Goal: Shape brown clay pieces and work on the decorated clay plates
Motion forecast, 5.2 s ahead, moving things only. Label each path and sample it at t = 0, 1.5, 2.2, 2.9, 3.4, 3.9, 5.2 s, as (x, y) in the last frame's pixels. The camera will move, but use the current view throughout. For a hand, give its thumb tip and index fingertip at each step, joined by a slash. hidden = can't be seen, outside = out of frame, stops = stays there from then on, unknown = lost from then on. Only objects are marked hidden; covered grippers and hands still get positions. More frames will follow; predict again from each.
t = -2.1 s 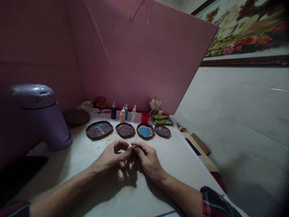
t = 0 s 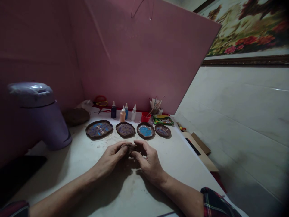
brown clay piece: (131, 151) (121, 148) (127, 153) (128, 154) (128, 152) (126, 154) (125, 155)
left hand: (130, 146)/(135, 145) (128, 144)/(126, 147) (131, 151)/(131, 151) (129, 151)/(134, 150) (130, 149)/(134, 145) (130, 151)/(132, 146) (129, 152)/(130, 147)
right hand: (134, 152)/(134, 142) (138, 159)/(129, 149) (128, 162)/(128, 153) (132, 158)/(129, 155) (130, 155)/(128, 152) (127, 156)/(125, 150) (127, 153)/(127, 149)

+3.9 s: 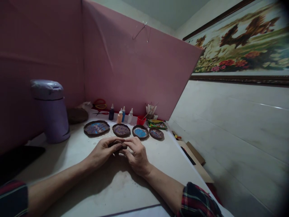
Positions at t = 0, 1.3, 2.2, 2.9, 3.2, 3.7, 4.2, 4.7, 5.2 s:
brown clay piece: (121, 148) (119, 148) (117, 148) (121, 148) (119, 148) (119, 149) (121, 149) (119, 149) (128, 141)
left hand: (124, 144)/(127, 141) (123, 145)/(125, 142) (123, 144)/(124, 143) (123, 143)/(126, 138) (122, 142)/(125, 135) (122, 143)/(126, 142) (123, 145)/(126, 141) (123, 145)/(122, 146) (116, 137)/(119, 137)
right hand: (121, 150)/(120, 145) (121, 146)/(121, 144) (120, 151)/(119, 148) (124, 150)/(122, 146) (122, 149)/(120, 147) (122, 152)/(120, 149) (125, 147)/(124, 146) (122, 148)/(121, 147) (131, 140)/(131, 140)

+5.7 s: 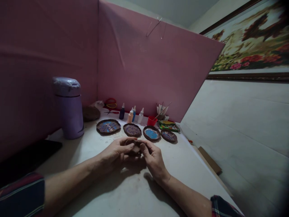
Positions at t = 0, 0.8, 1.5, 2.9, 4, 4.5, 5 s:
brown clay piece: (136, 148) (129, 142) (130, 143) (127, 141) (130, 147) (131, 149) (130, 150)
left hand: (136, 144)/(138, 139) (132, 144)/(135, 137) (135, 144)/(134, 138) (130, 142)/(131, 136) (134, 148)/(135, 139) (136, 144)/(135, 141) (138, 149)/(136, 142)
right hand: (141, 144)/(136, 142) (139, 150)/(137, 151) (139, 155)/(135, 155) (140, 146)/(137, 148) (138, 159)/(132, 141) (143, 149)/(138, 140) (138, 155)/(137, 149)

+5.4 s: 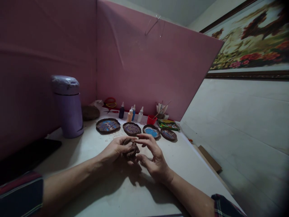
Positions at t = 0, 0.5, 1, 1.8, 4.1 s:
brown clay piece: (131, 150) (132, 152) (133, 151) (134, 151) (129, 142)
left hand: (139, 147)/(139, 140) (136, 141)/(138, 140) (142, 169)/(144, 143) (139, 165)/(143, 137) (135, 138)/(135, 135)
right hand: (138, 155)/(136, 142) (138, 156)/(134, 147) (139, 156)/(133, 143) (138, 160)/(136, 142) (133, 133)/(129, 135)

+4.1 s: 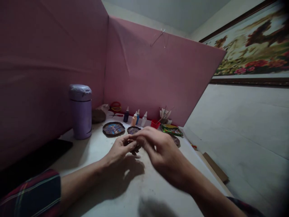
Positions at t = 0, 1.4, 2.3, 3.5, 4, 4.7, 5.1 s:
left hand: (140, 142)/(140, 140) (139, 144)/(139, 145) (141, 155)/(141, 147) (138, 140)/(137, 135) (135, 136)/(135, 141) (134, 140)/(133, 138) (137, 139)/(139, 137)
right hand: (139, 138)/(135, 140) (138, 145)/(136, 148) (136, 148)/(135, 151) (142, 142)/(141, 143) (138, 146)/(136, 140) (137, 156)/(135, 138) (139, 149)/(138, 145)

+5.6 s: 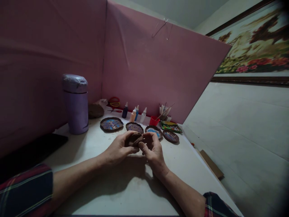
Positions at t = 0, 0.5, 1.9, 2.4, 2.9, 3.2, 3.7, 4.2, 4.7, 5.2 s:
brown clay piece: (135, 140) (137, 141) (135, 148) (138, 143) (135, 147) (136, 144) (133, 142) (134, 146) (137, 144) (137, 143)
left hand: (140, 150)/(142, 136) (140, 147)/(141, 135) (137, 141)/(132, 147) (138, 137)/(138, 138) (139, 141)/(137, 145) (139, 140)/(138, 136) (139, 142)/(138, 143) (138, 143)/(130, 146) (138, 145)/(139, 140) (136, 147)/(137, 141)
right hand: (140, 142)/(144, 136) (141, 142)/(140, 134) (137, 145)/(135, 142) (142, 138)/(142, 137) (138, 142)/(136, 141) (141, 138)/(139, 139) (138, 142)/(135, 140) (137, 144)/(134, 143) (139, 142)/(136, 141) (138, 141)/(139, 142)

